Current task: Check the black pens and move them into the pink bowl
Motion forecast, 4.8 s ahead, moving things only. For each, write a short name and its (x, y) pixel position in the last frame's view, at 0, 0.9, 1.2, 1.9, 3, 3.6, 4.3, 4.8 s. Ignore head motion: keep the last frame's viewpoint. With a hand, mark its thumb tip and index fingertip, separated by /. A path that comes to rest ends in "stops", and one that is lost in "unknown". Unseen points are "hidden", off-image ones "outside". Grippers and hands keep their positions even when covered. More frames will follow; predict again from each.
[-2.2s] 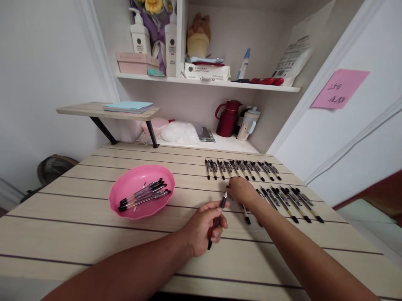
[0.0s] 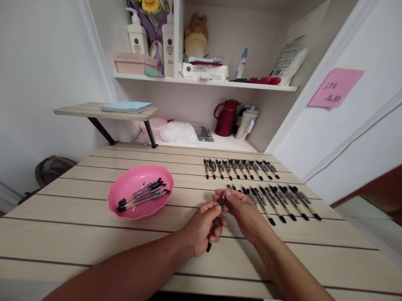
black pen: (216, 223) (217, 226) (216, 224) (215, 224) (220, 204) (229, 202) (232, 205) (232, 205)
small metal pen tip: (224, 196) (229, 189) (243, 189) (233, 198) (235, 201) stops
left hand: (222, 205)/(224, 210) (223, 207)/(226, 212) (221, 207)/(225, 211) (223, 208)/(227, 211) (215, 200)/(215, 195) (215, 201)/(219, 199) (213, 195)/(217, 193) (191, 183)/(193, 174)
right hand: (226, 191)/(219, 195) (235, 185)/(231, 186) (242, 190)/(246, 192) (239, 201)/(239, 204) (231, 228)/(227, 227) (236, 216)/(237, 221) (246, 234)/(242, 238) (255, 236)/(251, 236)

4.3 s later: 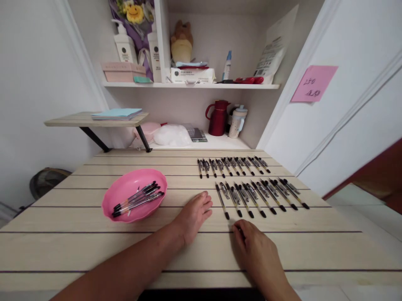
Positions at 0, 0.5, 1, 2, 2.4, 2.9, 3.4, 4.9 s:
black pen: hidden hidden (142, 193) (199, 220) (222, 245) (216, 251) (202, 213) (202, 211)
clear and black pen cap: hidden hidden hidden (209, 211) (231, 232) (252, 206) (218, 177) (209, 190)
small metal pen tip: hidden hidden hidden hidden hidden (230, 221) (204, 187) (203, 185)
left hand: (204, 193)/(209, 192) (181, 184)/(184, 174) (137, 202)/(136, 204) (194, 220)/(200, 231) (229, 236)/(230, 243) (225, 237)/(230, 238) (205, 200)/(208, 199) (205, 199)/(207, 200)
right hand: (237, 228)/(235, 232) (246, 229)/(243, 230) (244, 233)/(242, 232) (225, 226)/(219, 217) (232, 218)/(226, 226) (255, 198)/(244, 196) (216, 182)/(218, 181) (210, 174)/(210, 184)

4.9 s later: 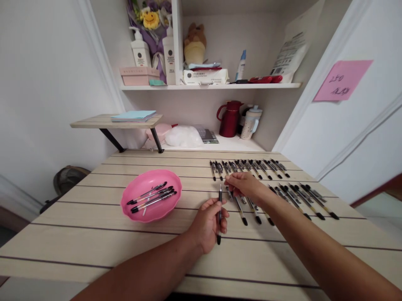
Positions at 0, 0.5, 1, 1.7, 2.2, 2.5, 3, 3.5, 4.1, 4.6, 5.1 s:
small metal pen tip: (220, 188) (221, 193) (223, 192) (222, 192) (224, 191) (230, 178) (233, 198) (233, 202) stops
right hand: (226, 176)/(226, 186) (219, 186)/(225, 195) (220, 186)/(221, 193) (222, 190)/(220, 193) (223, 188)/(221, 192) (232, 177)/(231, 175) (236, 201)/(233, 204) (237, 203)/(236, 207) (240, 205)/(240, 207) (243, 219)/(235, 215) (239, 220)/(232, 215)

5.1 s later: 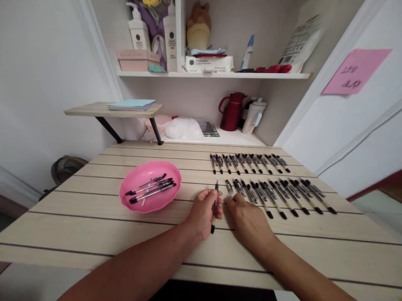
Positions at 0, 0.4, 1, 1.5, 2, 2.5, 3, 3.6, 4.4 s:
black pen: (215, 207) (214, 207) (219, 200) (226, 196) (227, 196) (228, 196) (230, 197) (230, 197) (231, 179)
left hand: (219, 192)/(221, 194) (220, 191)/(222, 195) (224, 185)/(223, 191) (226, 184)/(225, 185) (226, 183)/(225, 183) (225, 184)/(225, 183) (226, 186)/(224, 183) (227, 186)/(225, 182) (145, 179)/(148, 174)
right hand: (238, 213)/(230, 207) (238, 208)/(230, 204) (250, 242)/(234, 229) (250, 238)/(234, 229) (250, 239)/(233, 229) (250, 240)/(234, 229) (250, 238)/(234, 228) (251, 241)/(234, 229) (251, 244)/(233, 230)

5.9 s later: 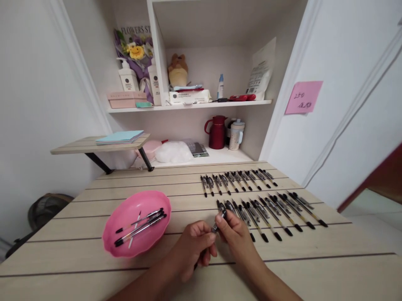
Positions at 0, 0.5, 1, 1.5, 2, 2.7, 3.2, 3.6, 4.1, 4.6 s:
black pen: (209, 238) (206, 245) (208, 237) (208, 243) (209, 243) (211, 245) (210, 247) (205, 245) (194, 232) (190, 229)
clear and black pen cap: (220, 220) (220, 225) (220, 220) (220, 221) (220, 219) (221, 221) (221, 219) (229, 206) (212, 203) (207, 207)
left hand: (217, 236)/(213, 240) (214, 236)/(217, 247) (216, 236)/(213, 241) (213, 233)/(218, 245) (214, 231)/(219, 243) (219, 237)/(219, 246) (217, 238)/(225, 242) (213, 235)/(220, 237) (197, 213)/(206, 216) (194, 210)/(202, 215)
right hand: (217, 215)/(220, 227) (220, 220)/(218, 228) (215, 218)/(216, 222) (217, 222)/(216, 220) (216, 221)/(214, 220) (222, 217)/(218, 222) (227, 210)/(223, 210) (233, 199)/(230, 197) (213, 206)/(214, 203) (211, 208)/(213, 208)

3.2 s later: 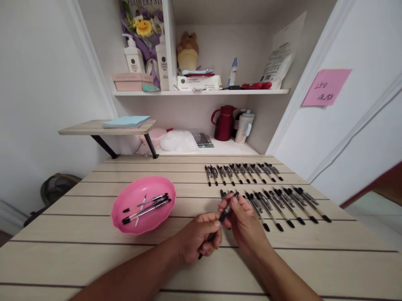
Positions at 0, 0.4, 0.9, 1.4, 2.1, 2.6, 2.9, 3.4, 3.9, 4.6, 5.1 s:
black pen: (223, 196) (223, 196) (223, 196) (223, 196) (223, 196) (223, 210) (221, 224) (221, 224) (221, 224) (221, 224) hidden
black pen: (215, 230) (210, 228) (200, 215) (197, 212) (198, 212) (199, 213) (199, 213) (199, 212) (205, 218) stops
clear and black pen cap: (230, 205) (237, 194) (217, 191) (212, 194) (213, 200) (213, 200) (213, 200) (213, 200) (213, 200) hidden hidden
left hand: (221, 223)/(228, 228) (217, 220)/(224, 223) (202, 199)/(211, 203) (199, 196)/(207, 201) (202, 198)/(208, 204) (202, 199)/(209, 204) (203, 199)/(209, 205) (203, 198)/(209, 205) (209, 205)/(215, 213) (213, 208)/(216, 215) (214, 210)/(215, 216)
right hand: (233, 198)/(228, 198) (240, 188)/(236, 186) (217, 194)/(218, 192) (215, 196)/(217, 196) (229, 220)/(232, 226) (231, 224)/(235, 233) (229, 213)/(235, 218) (216, 199)/(222, 202) (220, 195)/(224, 207) (215, 196)/(213, 200) (215, 199)/(214, 203)

